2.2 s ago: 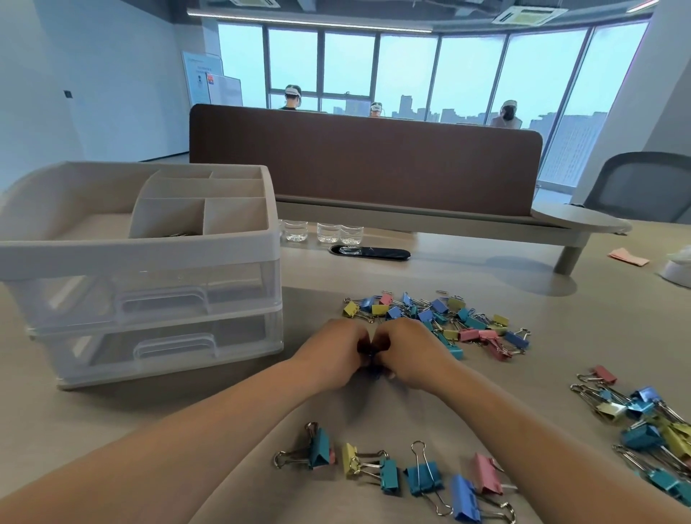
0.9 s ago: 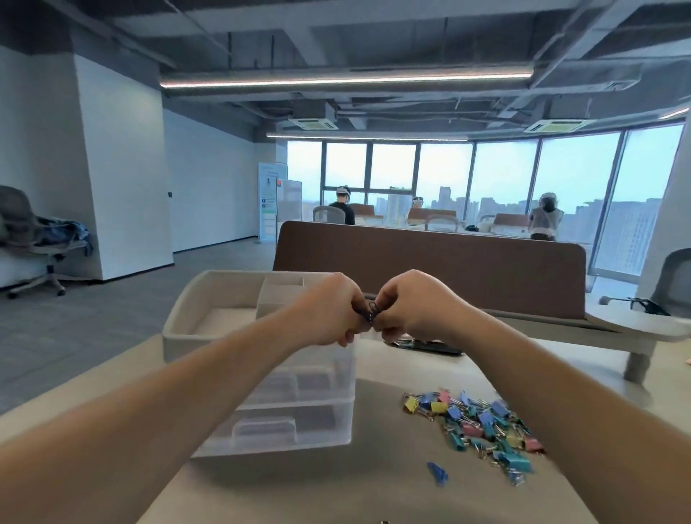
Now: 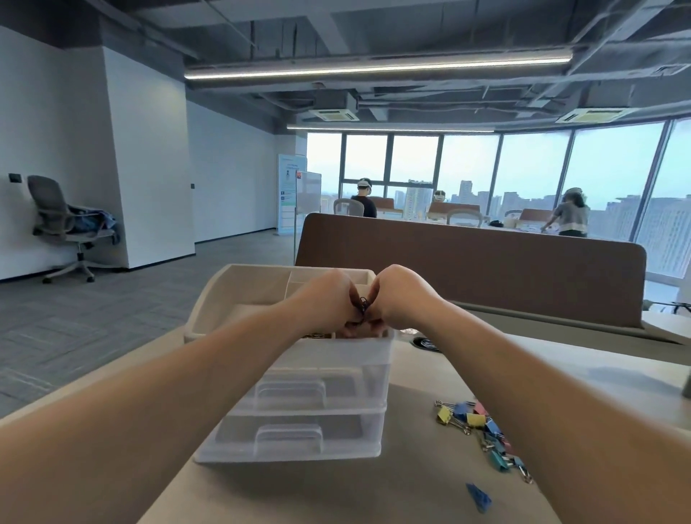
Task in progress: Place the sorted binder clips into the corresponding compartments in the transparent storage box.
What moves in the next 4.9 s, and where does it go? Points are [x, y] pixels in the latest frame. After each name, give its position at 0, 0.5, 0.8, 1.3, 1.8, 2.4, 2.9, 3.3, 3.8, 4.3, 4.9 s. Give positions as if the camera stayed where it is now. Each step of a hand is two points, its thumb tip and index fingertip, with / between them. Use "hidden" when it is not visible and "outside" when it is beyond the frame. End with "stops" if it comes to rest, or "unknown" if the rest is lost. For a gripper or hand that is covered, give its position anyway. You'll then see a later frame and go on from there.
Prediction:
bunch of blue paper clips: [478, 497] [478, 497] [478, 497] [478, 497] [477, 498] [475, 500] [480, 494] [447, 441] [406, 373] [364, 305] [357, 337]
left hand: [356, 311]/[356, 318] [354, 308]/[362, 309] [390, 308]/[395, 316] [474, 460]/[479, 462] [469, 488]/[473, 481] [473, 489]/[475, 486] [474, 495]/[476, 489] [463, 490]/[474, 493] [448, 411]/[451, 417] [349, 297]/[364, 304] [338, 292]/[346, 298]
right hand: [367, 314]/[367, 309] [375, 311]/[367, 310] [412, 320]/[405, 322] [506, 472]/[500, 474] [486, 503]/[484, 493] [492, 494]/[486, 491] [492, 500]/[490, 501] [491, 506]/[485, 504] [461, 425]/[462, 427] [374, 310]/[376, 314] [370, 313]/[357, 315]

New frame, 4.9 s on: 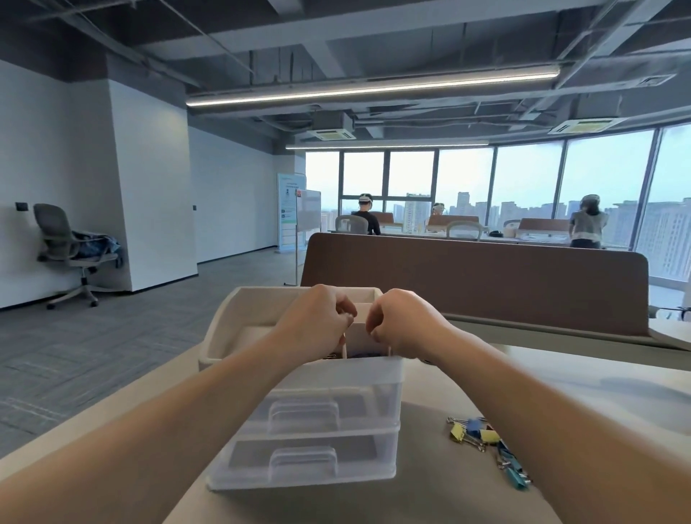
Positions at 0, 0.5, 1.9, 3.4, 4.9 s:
teal binder clip: hidden hidden [561, 493] outside outside
left hand: [347, 311]/[355, 316] [456, 377]/[459, 390] [526, 482]/[521, 485] outside/[540, 509] [568, 481]/[557, 473]
right hand: [380, 330]/[366, 333] [464, 370]/[459, 378] [595, 490]/[595, 492] [592, 511]/[590, 513] [614, 489]/[607, 495]

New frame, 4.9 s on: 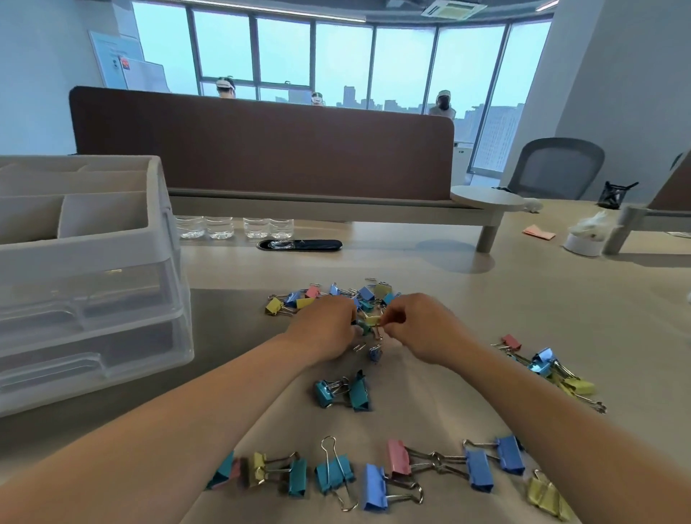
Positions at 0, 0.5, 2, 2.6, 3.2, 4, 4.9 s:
yellow binder clip: [370, 320] [372, 320] [378, 390] stops
left hand: [358, 325]/[353, 321] [364, 326]/[359, 318] [357, 364]/[340, 381] [363, 339]/[364, 338] [358, 331]/[359, 335] [358, 332]/[364, 340] [353, 325]/[349, 338]
right hand: [387, 321]/[382, 327] [386, 320]/[368, 310] [390, 360]/[379, 360] [379, 345]/[375, 345] [376, 340]/[378, 346] [373, 332]/[372, 336] [361, 350]/[372, 350]

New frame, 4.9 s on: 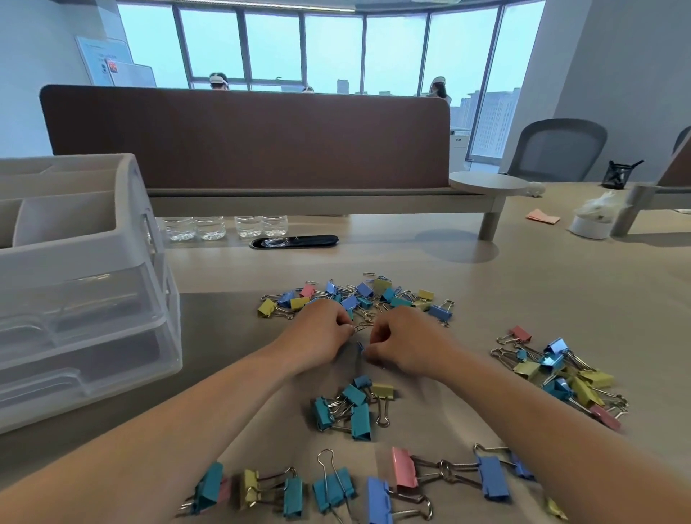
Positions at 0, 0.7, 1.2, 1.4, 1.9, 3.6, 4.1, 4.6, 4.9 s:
few blue paper clips: [361, 352] [404, 350] [423, 359] [423, 359] [423, 359] hidden hidden hidden hidden
pink binder clip: hidden [392, 320] [392, 320] [388, 320] [406, 313] hidden [383, 403] stops
pink binder clip: hidden hidden hidden hidden hidden [314, 402] [326, 370] [335, 375] [312, 410]
teal binder clip: hidden hidden hidden hidden hidden hidden [311, 356] [282, 375] [272, 415]
left hand: [350, 324]/[347, 338] [370, 342]/[373, 346] [376, 341]/[382, 338] [354, 312]/[363, 299] [354, 315]/[355, 315] [327, 354]/[305, 373] [324, 324]/[316, 352] [287, 346]/[277, 364] [291, 377]/[274, 394]
right hand: [360, 350]/[372, 350] [402, 344]/[414, 349] [406, 324]/[396, 318] [386, 320]/[372, 306] [404, 296]/[398, 300] [358, 383]/[359, 377] [314, 364]/[328, 369] [324, 367]/[330, 367] [306, 379]/[309, 384]

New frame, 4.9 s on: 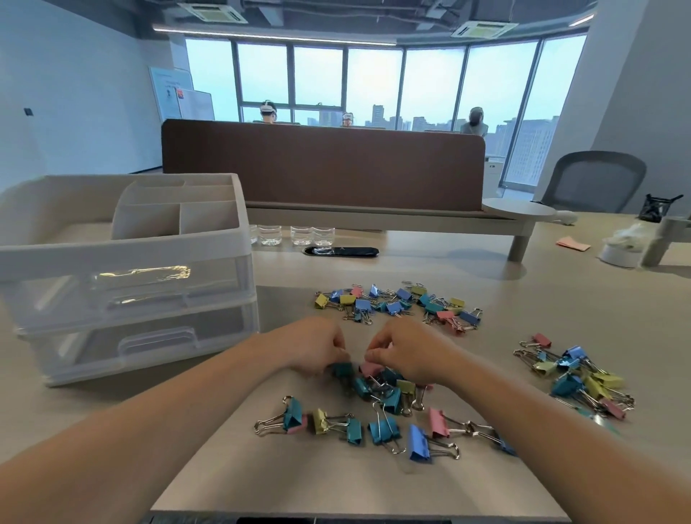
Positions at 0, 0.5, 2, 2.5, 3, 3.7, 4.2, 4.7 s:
pink binder clip: [370, 370] [356, 373] stops
teal binder clip: [341, 370] [339, 385] stops
small teal binder clip: hidden hidden [355, 313] [349, 321] [337, 351] [335, 362] stops
small light blue binder clip: hidden hidden [360, 309] [360, 327] [360, 347] [358, 355] stops
blue binder clip: [336, 295] [336, 295] [336, 295] [336, 295] [336, 295] [338, 294] [333, 291] [322, 304]
left hand: [350, 349]/[335, 363] [327, 309]/[329, 306] [345, 313]/[346, 312] [353, 327]/[350, 321] [345, 335]/[341, 342] [331, 296]/[339, 277] [329, 292]/[327, 291] [331, 306]/[325, 304]
right hand: [362, 351]/[363, 357] [369, 313]/[365, 313] [366, 304]/[359, 303] [359, 299]/[356, 301] [358, 332]/[353, 339] [360, 292]/[352, 283] [349, 293]/[349, 290] [345, 308]/[344, 307]

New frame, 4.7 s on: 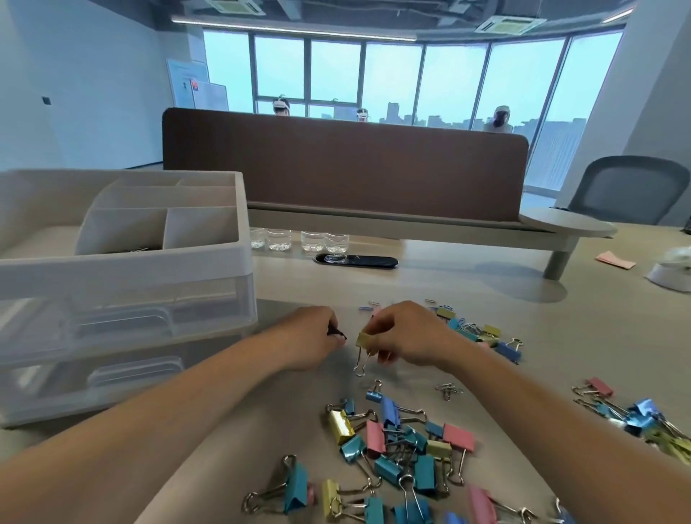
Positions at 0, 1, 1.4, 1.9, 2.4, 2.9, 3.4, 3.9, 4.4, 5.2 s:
yellow binder clip: [366, 340] [368, 385] stops
blue binder clip: [334, 331] [342, 388] stops
pink binder clip: [377, 310] [377, 310] [378, 315] [361, 305] [358, 315] [351, 361] hidden hidden hidden [343, 378]
blue binder clip: hidden [396, 312] [392, 313] [396, 313] [401, 313] [397, 350] [391, 397] stops
blue binder clip: hidden hidden hidden hidden hidden [429, 319] [429, 319] [429, 319] [429, 319] [418, 334]
teal binder clip: hidden hidden hidden hidden hidden hidden hidden hidden [461, 329] [437, 329]
left hand: [345, 333]/[337, 329] [371, 313]/[380, 294] [374, 315]/[376, 319] [359, 302]/[355, 306] [359, 307]/[358, 313] [353, 352]/[353, 353] [383, 351]/[381, 351] [454, 387]/[436, 370] [440, 372]/[442, 375] [416, 340]/[424, 328]
right hand: [361, 338]/[360, 335] [410, 310]/[394, 291] [389, 307]/[390, 303] [407, 312]/[403, 318] [399, 313]/[395, 317] [386, 363]/[387, 365] [427, 354]/[399, 347] [489, 387]/[500, 389] [490, 394]/[495, 395] [455, 334]/[429, 323]

